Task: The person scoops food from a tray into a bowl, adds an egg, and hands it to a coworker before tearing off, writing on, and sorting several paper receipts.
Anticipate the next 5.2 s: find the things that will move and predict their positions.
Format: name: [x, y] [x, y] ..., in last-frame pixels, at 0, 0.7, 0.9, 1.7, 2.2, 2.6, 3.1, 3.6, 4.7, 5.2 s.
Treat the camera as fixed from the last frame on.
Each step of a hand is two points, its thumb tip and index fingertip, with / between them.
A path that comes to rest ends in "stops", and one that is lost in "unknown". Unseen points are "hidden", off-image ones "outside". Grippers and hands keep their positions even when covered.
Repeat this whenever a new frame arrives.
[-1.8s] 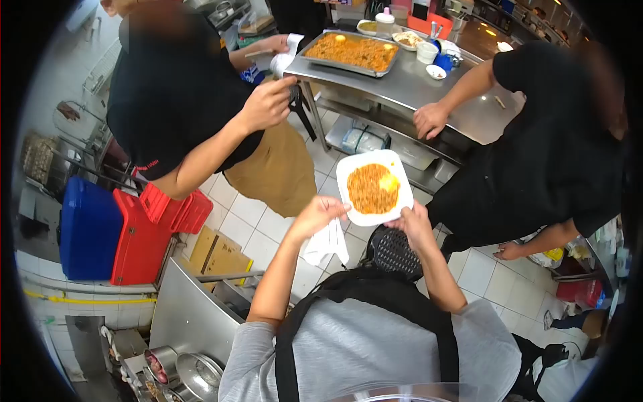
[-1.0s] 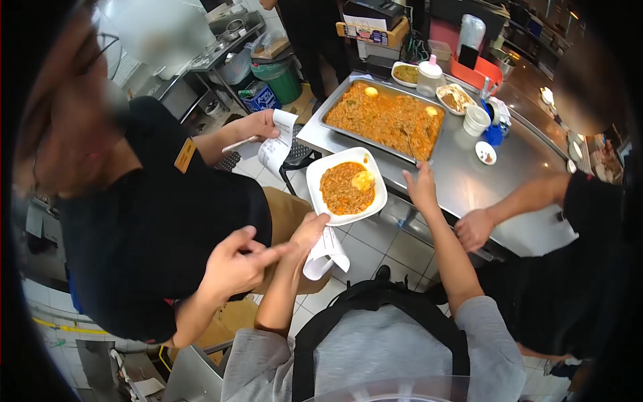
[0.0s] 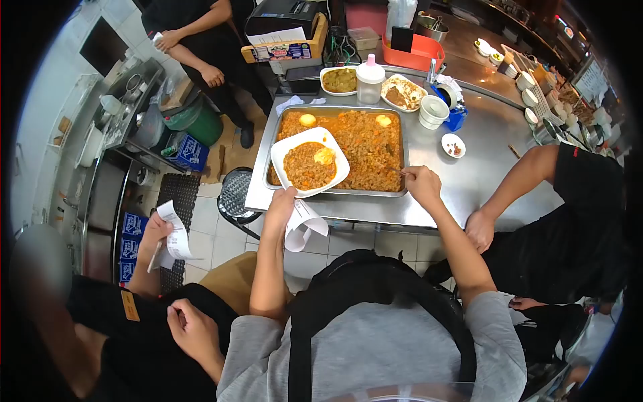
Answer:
white square bowl of food: [309, 163] [341, 152] [339, 153] [312, 174] [343, 168] [347, 182] [359, 190] [485, 327] [572, 304] [585, 258]
metal serving spoon: [394, 171] [349, 135] [349, 143] [397, 168] [358, 159] [406, 144] hidden hidden hidden hidden
flat white paper receipt: [308, 219] [331, 206] [334, 207] [317, 231] [340, 225] [346, 249] [320, 263] [450, 378] [569, 322] [585, 280]
curled white paper receipt: [296, 237] [320, 224] [323, 225] [309, 249] [328, 244] [335, 268] [309, 272] [439, 383] [566, 325] [583, 285]
left hand: [294, 189]/[301, 195] [322, 175]/[330, 183] [322, 176]/[331, 181] [301, 201]/[308, 204] [329, 194]/[336, 198] [335, 216]/[343, 216] [347, 230]/[345, 234] [480, 365]/[473, 362] [577, 313]/[574, 315] [590, 268]/[588, 271]
right hand: [411, 175]/[406, 171] [384, 159]/[373, 145] [387, 160]/[376, 146] [418, 174]/[411, 171] [392, 179]/[386, 167] [435, 181]/[433, 166] [438, 265]/[440, 261] [420, 400]/[414, 401] [546, 351]/[542, 350] [594, 277]/[592, 272]

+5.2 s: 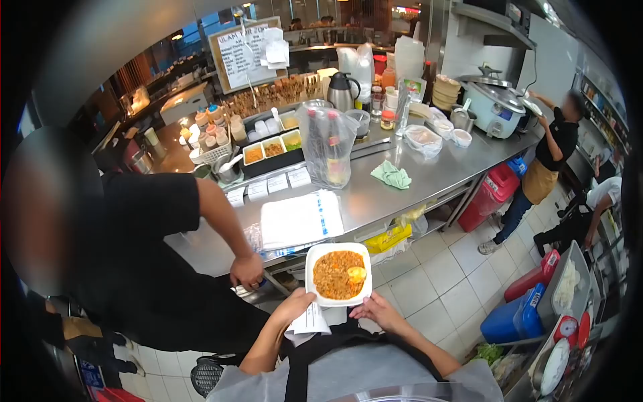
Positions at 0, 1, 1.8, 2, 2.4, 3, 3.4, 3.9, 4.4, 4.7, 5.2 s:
white square bowl of food: [339, 274] [404, 149] stops
flat white paper receipt: [311, 320] [339, 224] [252, 241] [259, 212] [271, 186] [276, 170] [272, 166] [282, 190] [290, 203] [285, 213] [200, 286]
curled white paper receipt: [299, 332] [351, 231] [239, 249] [206, 252] [247, 220] hidden hidden hidden hidden hidden [264, 282]
left hand: [316, 295]/[322, 299] [303, 220]/[316, 221] [222, 244]/[222, 244] [196, 265]/[189, 265] [245, 223]/[241, 218] [278, 185]/[277, 190] [279, 192]/[278, 194] [293, 194]/[290, 197] [302, 217]/[301, 219] [298, 225]/[299, 225] [220, 281]/[249, 291]
right hand: [365, 298]/[357, 292] [418, 170]/[416, 176] [271, 239]/[269, 235] [273, 201]/[272, 199] [272, 165]/[267, 167] [269, 154]/[250, 159] [265, 146]/[246, 149] [276, 178]/[254, 174] [278, 184]/[258, 183] [272, 199]/[257, 195] [277, 177]/[258, 187]

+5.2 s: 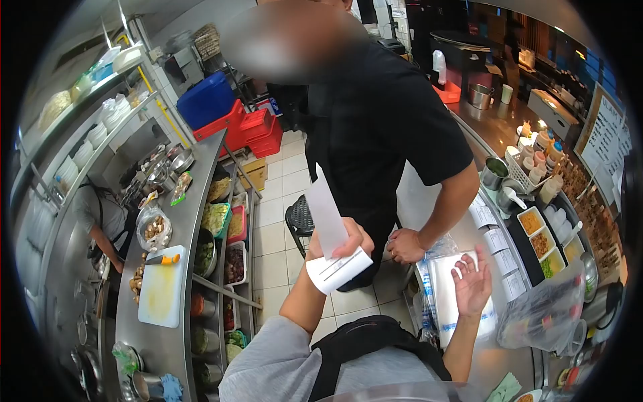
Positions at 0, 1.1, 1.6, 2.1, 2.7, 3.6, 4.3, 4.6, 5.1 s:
flat white paper receipt: [325, 211] [342, 252] [379, 247] [395, 236] [381, 240] [319, 274] [374, 251] [442, 224] [452, 163]
curled white paper receipt: [339, 270] [330, 295] [336, 279] [357, 261] [362, 287] [304, 315] [331, 274] [394, 258] [414, 211]
left hand: [328, 229]/[333, 256] [347, 272]/[344, 283] [382, 270]/[375, 280] [392, 252]/[382, 264] [374, 263]/[365, 277] [315, 298]/[327, 292] [356, 252]/[370, 257] [419, 231]/[422, 240] [439, 178]/[443, 186]
right hand: [490, 265]/[479, 245] [469, 292]/[471, 303] [448, 317]/[445, 325] outside/[496, 401] [510, 345]/[492, 360] [590, 190]/[587, 165] [465, 166]/[464, 165] [449, 239]/[454, 236] [439, 178]/[447, 165]

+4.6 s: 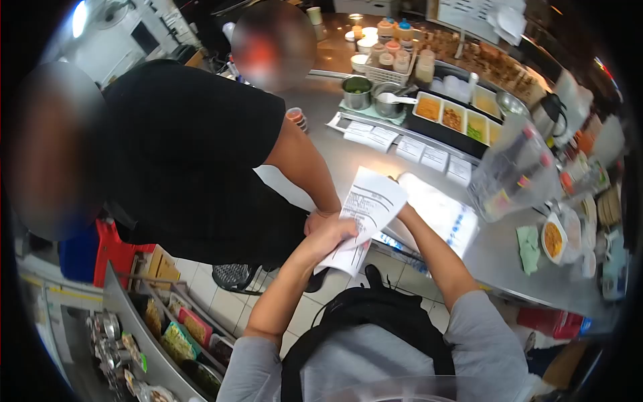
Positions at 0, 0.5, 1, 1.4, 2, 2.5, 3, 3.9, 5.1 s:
flat white paper receipt: [372, 204] [322, 126] [309, 125] [270, 127] [277, 145] [258, 130] [255, 131] [270, 147] [271, 147]
curled white paper receipt: [345, 257] [319, 199] [328, 205] [280, 179] [261, 212] [266, 204] [270, 197] stops
stack of small sauce cups: [296, 120] [296, 120] [301, 107] [306, 103] stops
white marker with black cap: hidden hidden hidden hidden hidden [229, 64] [236, 50] [292, 145] [292, 147]
left hand: [354, 231]/[364, 234] [322, 153]/[332, 156] [314, 146]/[323, 147] [271, 144]/[275, 146] [238, 178]/[244, 174] [260, 149]/[258, 140] [258, 149]/[256, 141] [281, 161]/[274, 157] [277, 167]/[272, 156]
right hand: [371, 188]/[372, 181] [313, 143]/[311, 125] [303, 121]/[298, 103] [287, 126]/[284, 125] [280, 136]/[283, 137] [241, 82]/[245, 77] [236, 49]/[239, 49] [282, 135]/[284, 146] [282, 147]/[288, 149]

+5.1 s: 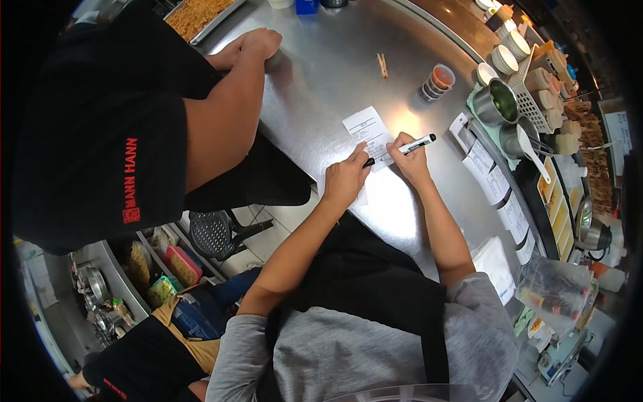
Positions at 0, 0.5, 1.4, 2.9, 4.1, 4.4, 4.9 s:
flat white paper receipt: [369, 135] [372, 137] [372, 137] [375, 135] [371, 115] stops
curled white paper receipt: [327, 188] [327, 188] [327, 188] [334, 147] [384, 140] [381, 138] [376, 135]
white marker with black cap: [402, 150] [416, 139] [439, 172] [378, 189] [430, 144] [420, 141] [413, 136]
left hand: [368, 169]/[366, 148] [368, 169]/[363, 143] [372, 171]/[360, 149] [326, 141]/[328, 129] [387, 148]/[391, 140] [392, 154]/[391, 144] [394, 151]/[391, 146]
right hand: [388, 145]/[398, 153] [398, 132]/[400, 136] [417, 159]/[418, 166] [397, 182]/[386, 165] [419, 133]/[413, 144] [403, 134]/[404, 146] [397, 132]/[396, 145]

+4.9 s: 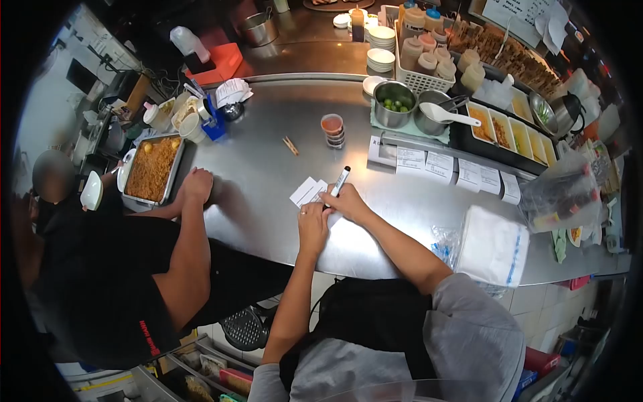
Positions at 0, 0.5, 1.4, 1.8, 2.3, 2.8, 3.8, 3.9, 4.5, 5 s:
curled white paper receipt: [321, 200] [331, 206] [335, 206] [334, 204] [333, 200] [324, 201] stops
white marker with black cap: [338, 187] [356, 174] [369, 173] [371, 174] [371, 172] [350, 185] [353, 182] [351, 185] [358, 174] [355, 179]
right hand: [323, 194]/[329, 203] [338, 177]/[339, 184] [345, 180]/[345, 179] [347, 182]/[348, 180] [348, 180]/[350, 177] [331, 200]/[342, 202] [335, 196]/[343, 199] [334, 196]/[343, 199] [339, 188]/[347, 193] [338, 192]/[346, 195]

